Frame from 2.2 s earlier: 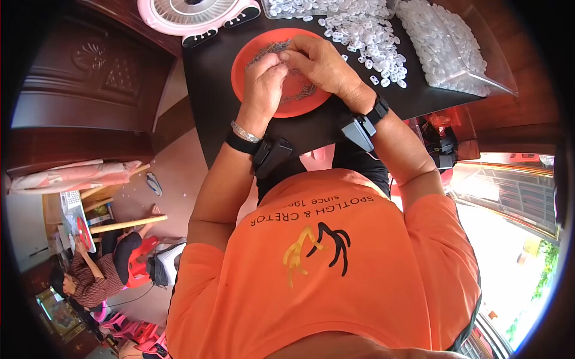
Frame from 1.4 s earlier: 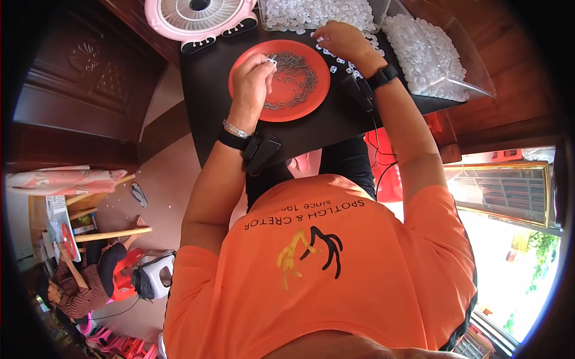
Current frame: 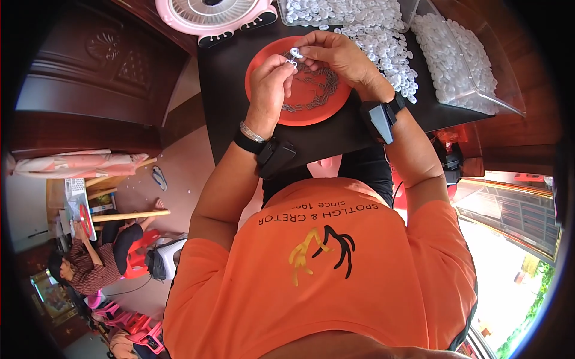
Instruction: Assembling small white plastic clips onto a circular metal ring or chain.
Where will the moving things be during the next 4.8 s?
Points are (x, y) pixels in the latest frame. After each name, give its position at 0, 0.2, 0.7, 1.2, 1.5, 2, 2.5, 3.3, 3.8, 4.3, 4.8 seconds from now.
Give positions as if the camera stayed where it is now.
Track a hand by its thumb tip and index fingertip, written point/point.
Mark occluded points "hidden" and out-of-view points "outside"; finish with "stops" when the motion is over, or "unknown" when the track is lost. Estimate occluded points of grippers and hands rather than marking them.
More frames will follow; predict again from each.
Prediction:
white oval plastic clip shell: (296, 53) (295, 55) (290, 58) (288, 59) (288, 60) (289, 64) (290, 65) (290, 62) (331, 46) hidden hidden
left hand: (290, 64)/(295, 71) (289, 65)/(296, 72) (289, 65)/(296, 73) (287, 65)/(292, 72) (286, 64)/(292, 72) (283, 61)/(293, 69) (278, 62)/(292, 65) (277, 57)/(291, 60) (284, 55)/(297, 65) (293, 49)/(303, 61) (295, 48)/(304, 60)
right hand: (302, 51)/(296, 49) (301, 52)/(296, 51) (297, 58)/(293, 55) (297, 61)/(293, 57) (296, 64)/(292, 58) (288, 79)/(284, 60) (286, 75)/(285, 61) (283, 76)/(283, 53) (333, 57)/(335, 40) (473, 43)/(478, 30) (409, 90)/(409, 84)

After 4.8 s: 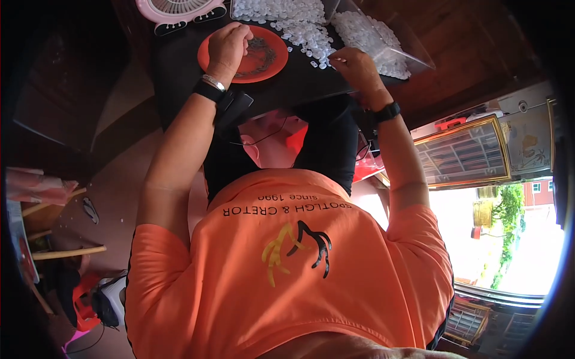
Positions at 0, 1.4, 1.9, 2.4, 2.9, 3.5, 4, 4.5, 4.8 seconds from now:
small white plastic clip insert: hidden hidden (221, 39) (226, 20) (235, 38) (240, 40) (240, 39) (236, 39) (234, 38)
left hand: (246, 27)/(251, 38) (226, 29)/(233, 37) (221, 40)/(226, 46) (222, 21)/(227, 28) (233, 38)/(239, 44) (236, 38)/(244, 44) (236, 37)/(243, 42) (229, 37)/(239, 42) (231, 37)/(237, 45)
right hand: (334, 59)/(333, 57) (237, 27)/(234, 24) (251, 52)/(248, 47) (250, 65)/(250, 61) (249, 28)/(244, 29) (242, 31)/(238, 29) (243, 31)/(238, 29) (241, 38)/(236, 40) (245, 30)/(244, 34)

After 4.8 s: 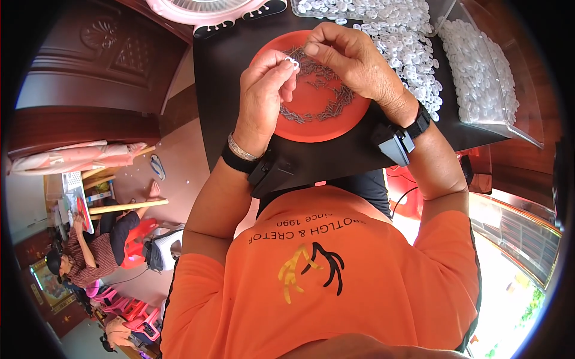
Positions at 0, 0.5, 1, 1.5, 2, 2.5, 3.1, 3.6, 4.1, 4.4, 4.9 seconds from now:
small white plastic clip insert: (292, 63) (297, 66) (291, 62) (286, 59) (292, 61) (299, 62) (300, 65) (303, 68) hidden hidden hidden
white oval plastic clip shell: hidden hidden hidden hidden hidden (311, 46) (307, 54) (302, 61) (299, 60) (299, 66) (301, 68)
thin metal spring pin: (300, 49) (298, 57) (299, 62) (280, 52) (288, 55) (300, 56) (300, 60) hidden hidden hidden hidden
left hand: (287, 62)/(298, 72) (294, 65)/(298, 79) (301, 68)/(304, 80) (282, 57)/(289, 70) (289, 60)/(295, 70) (296, 62)/(303, 73) (296, 65)/(301, 75) (298, 66)/(305, 76) (291, 62)/(301, 71) (292, 62)/(303, 70) (287, 64)/(301, 73)
right hand: (309, 50)/(310, 53) (306, 57)/(303, 60) (308, 63)/(308, 65) (371, 34)/(370, 29) (372, 41)/(373, 34) (322, 44)/(314, 38) (316, 51)/(309, 46) (311, 61)/(307, 57) (303, 76)/(302, 58) (299, 78)/(298, 59) (298, 75)/(303, 68)

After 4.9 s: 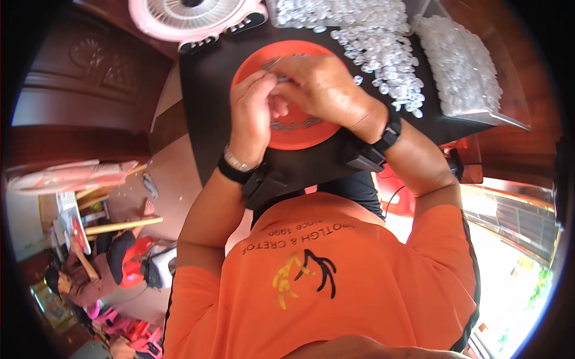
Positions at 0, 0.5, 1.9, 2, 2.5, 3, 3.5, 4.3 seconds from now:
small white plastic clip insert: hidden hidden (274, 72) (276, 71) (276, 74) (260, 68) (262, 68) (290, 81)
left hand: (269, 76)/(283, 83) (267, 72)/(281, 79) (262, 69)/(279, 78) (265, 70)/(279, 79) (268, 72)/(279, 78) (255, 69)/(265, 74) (258, 69)/(267, 76) (288, 83)/(291, 87)
right hand: (280, 85)/(284, 78) (400, 2)/outside (283, 69)/(278, 63) (282, 72)/(280, 66) (284, 75)/(276, 69) (295, 91)/(290, 85) (291, 63)/(284, 61) (284, 68)/(291, 77)

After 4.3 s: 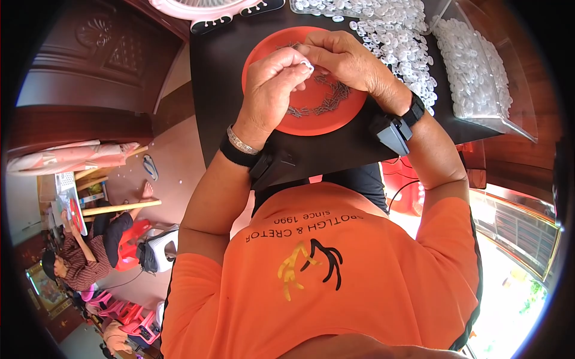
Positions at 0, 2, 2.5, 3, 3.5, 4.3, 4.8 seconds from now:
small white plastic clip insert: (307, 66) (293, 59) (296, 60) (292, 56) (290, 55) (302, 61) (293, 59)
white oval plastic clip shell: hidden hidden (330, 25) (300, 50) (302, 45) (300, 52) (300, 44)
left hand: (305, 67)/(308, 72) (289, 57)/(292, 68) (294, 59)/(298, 69) (285, 55)/(296, 61) (282, 54)/(292, 62) (294, 60)/(305, 65) (287, 58)/(293, 68)
right hand: (302, 52)/(308, 63) (375, 30)/(377, 28) (336, 24)/(330, 19) (310, 47)/(304, 46) (313, 47)/(302, 44) (304, 49)/(302, 47) (311, 41)/(305, 40)

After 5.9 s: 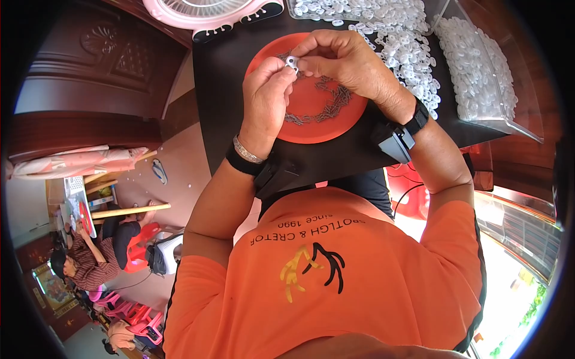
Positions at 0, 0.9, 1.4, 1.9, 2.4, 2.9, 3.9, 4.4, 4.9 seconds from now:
left hand: (289, 68)/(293, 78) (283, 66)/(297, 69) (283, 65)/(296, 75) (281, 67)/(296, 71) (284, 65)/(298, 72) (289, 65)/(301, 73) (277, 61)/(287, 68) (278, 61)/(282, 68) unknown
right hand: (302, 67)/(296, 59) (292, 83)/(292, 63) (295, 78)/(295, 66) (297, 70)/(295, 61) outside (358, 46)/(359, 42) (320, 81)/(313, 76) (319, 82)/(317, 75) (316, 67)/(313, 60)

